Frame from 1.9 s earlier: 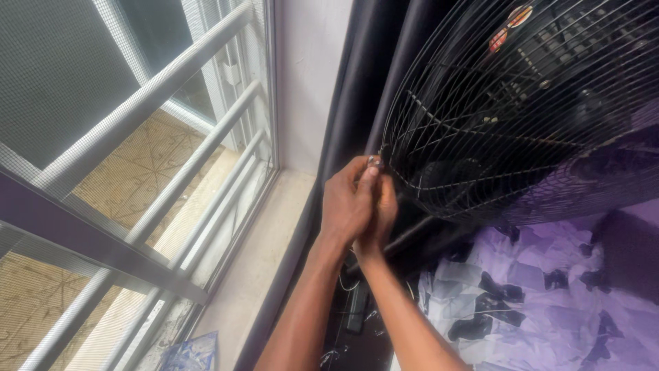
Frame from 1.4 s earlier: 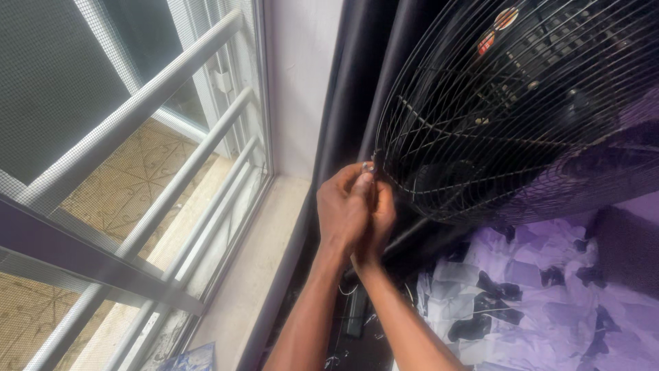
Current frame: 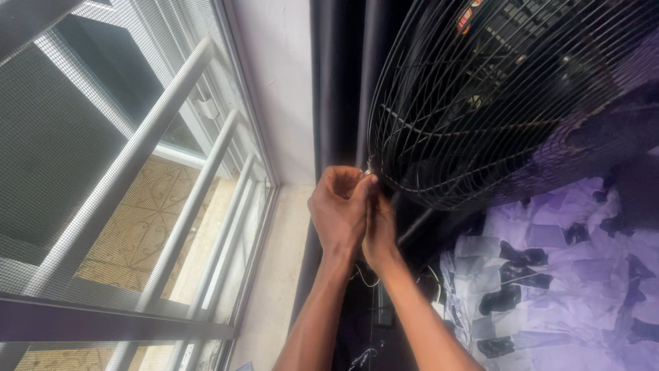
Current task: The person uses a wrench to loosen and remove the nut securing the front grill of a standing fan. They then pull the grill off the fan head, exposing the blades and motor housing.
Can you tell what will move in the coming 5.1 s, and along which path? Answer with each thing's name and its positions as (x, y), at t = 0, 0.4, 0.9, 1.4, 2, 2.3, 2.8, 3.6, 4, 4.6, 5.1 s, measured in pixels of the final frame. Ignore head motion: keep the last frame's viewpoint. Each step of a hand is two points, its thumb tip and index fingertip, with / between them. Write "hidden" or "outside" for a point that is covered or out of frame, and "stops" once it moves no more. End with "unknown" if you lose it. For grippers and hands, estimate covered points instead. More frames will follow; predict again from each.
left hand: (372, 176)/(360, 177) (370, 177)/(360, 177) (368, 176)/(358, 178) (370, 180)/(361, 177) (378, 177)/(364, 182) (369, 172)/(367, 174) (368, 173)/(367, 172) (359, 175)/(370, 175) (367, 185)/(376, 179) (372, 176)/(368, 167) (372, 177)/(371, 167)
right hand: (370, 189)/(354, 179) (366, 188)/(349, 177) (358, 189)/(347, 184) (361, 189)/(349, 186) (376, 188)/(357, 187) (365, 186)/(349, 181) (366, 183)/(351, 187) (366, 193)/(352, 178) (369, 202)/(362, 195) (380, 195)/(374, 180) (371, 203)/(359, 190)

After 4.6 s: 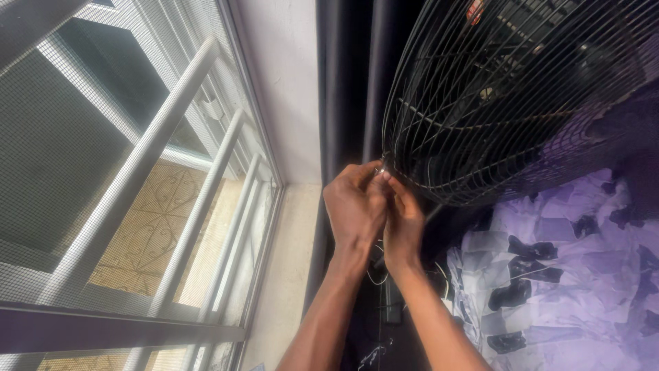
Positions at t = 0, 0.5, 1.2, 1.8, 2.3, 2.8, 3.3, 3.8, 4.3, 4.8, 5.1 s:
small silver wrench: (382, 174) (382, 172) (378, 170) (383, 177) (377, 173) (381, 176) (379, 174) (387, 188) (403, 184) (379, 171) (378, 182)
right hand: (390, 191)/(383, 176) (379, 198)/(367, 186) (381, 180)/(365, 185) (394, 195)/(393, 185) (387, 196)/(373, 186) (358, 200)/(348, 188) (396, 199)/(388, 187) (393, 199)/(393, 192) (412, 195)/(407, 190) (385, 188)/(367, 183) (393, 196)/(383, 195)

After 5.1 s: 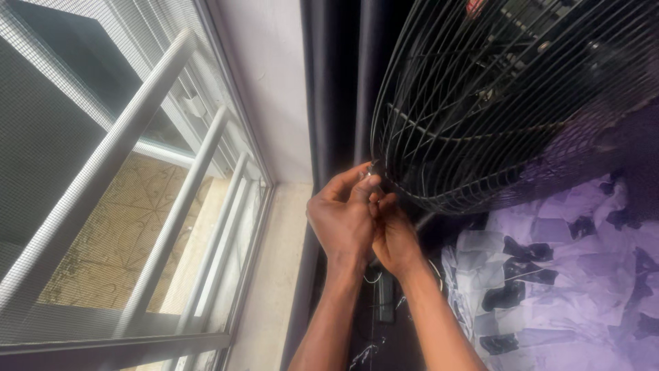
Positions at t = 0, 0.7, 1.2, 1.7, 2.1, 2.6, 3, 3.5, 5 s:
small silver wrench: (371, 183) (387, 204) (370, 202) (358, 173) (363, 179) (389, 193) (362, 182) (358, 179) (358, 175)
right hand: (388, 197)/(376, 196) (418, 212)/(392, 212) (374, 223)/(367, 210) (326, 207)/(319, 199) (355, 203)/(346, 194) (391, 211)/(386, 198) (362, 230)/(354, 212) (358, 203)/(343, 200) (349, 221)/(336, 211)

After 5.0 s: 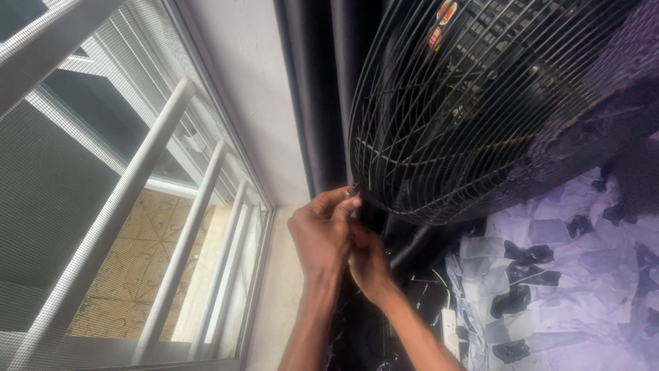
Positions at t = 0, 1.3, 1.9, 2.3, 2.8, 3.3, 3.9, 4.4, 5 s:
left hand: (351, 199)/(347, 189) (365, 213)/(362, 208) (357, 207)/(353, 201) (358, 208)/(356, 201) (354, 204)/(354, 197) (348, 205)/(349, 197) (347, 211)/(340, 203) (356, 203)/(350, 193) (351, 200)/(352, 189)
right hand: (348, 240)/(335, 231) (364, 243)/(350, 232) (368, 230)/(359, 216) (367, 227)/(361, 213) (363, 222)/(358, 207) (350, 219)/(342, 210) (361, 231)/(346, 222) (355, 234)/(342, 223) (359, 207)/(343, 212)

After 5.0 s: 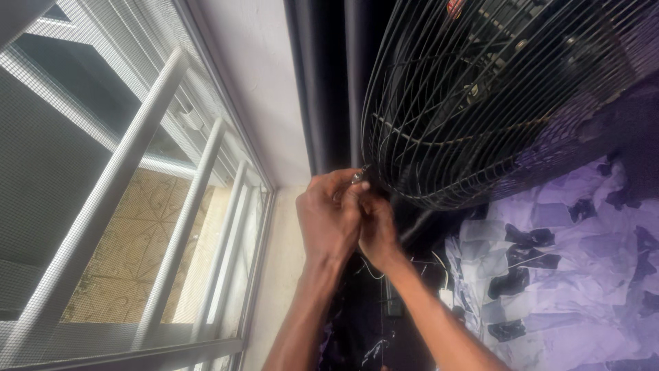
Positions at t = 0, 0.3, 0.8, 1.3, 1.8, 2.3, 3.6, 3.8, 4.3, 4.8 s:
small silver wrench: (357, 179) (361, 180) (367, 190) (355, 183) (359, 182) (373, 186) (383, 201) (383, 202) (388, 216) (388, 222)
left hand: (357, 182)/(357, 171) (348, 192)/(357, 171) (368, 188)/(364, 183) (362, 182)/(357, 179) (370, 186)/(362, 181) (371, 190)/(374, 187) (363, 186)/(371, 179) (362, 184)/(379, 187) (357, 184)/(373, 187) (357, 183)/(364, 186)
right hand: (363, 190)/(346, 195) (322, 211)/(329, 192) (370, 214)/(358, 196) (359, 203)/(351, 185) (356, 204)/(351, 193) (382, 200)/(369, 201) (406, 225)/(396, 224) (402, 222)/(392, 225) (398, 238)/(399, 233) (402, 252)/(415, 264)

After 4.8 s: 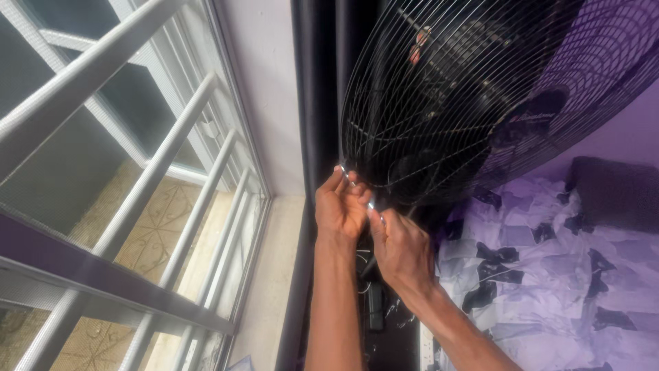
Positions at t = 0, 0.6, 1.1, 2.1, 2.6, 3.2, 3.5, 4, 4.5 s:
small silver wrench: (362, 196) (358, 200) (355, 199) (349, 202) (340, 181) (348, 205) (338, 236) (376, 242) (494, 210)
left hand: (339, 167)/(345, 170) (330, 169)/(346, 176) (338, 163)/(354, 176) (341, 179)/(350, 174) (345, 180)/(355, 180) (344, 183)/(355, 183) (320, 196)/(335, 215) (362, 223)/(388, 225) (354, 185)/(321, 191)
right hand: (371, 214)/(382, 227) (366, 217)/(379, 230) (370, 217)/(379, 232) (373, 222)/(358, 222) (374, 232)/(348, 244) (362, 232)/(349, 246) (348, 251)/(343, 266) (388, 256)/(378, 264) (497, 220)/(488, 219)

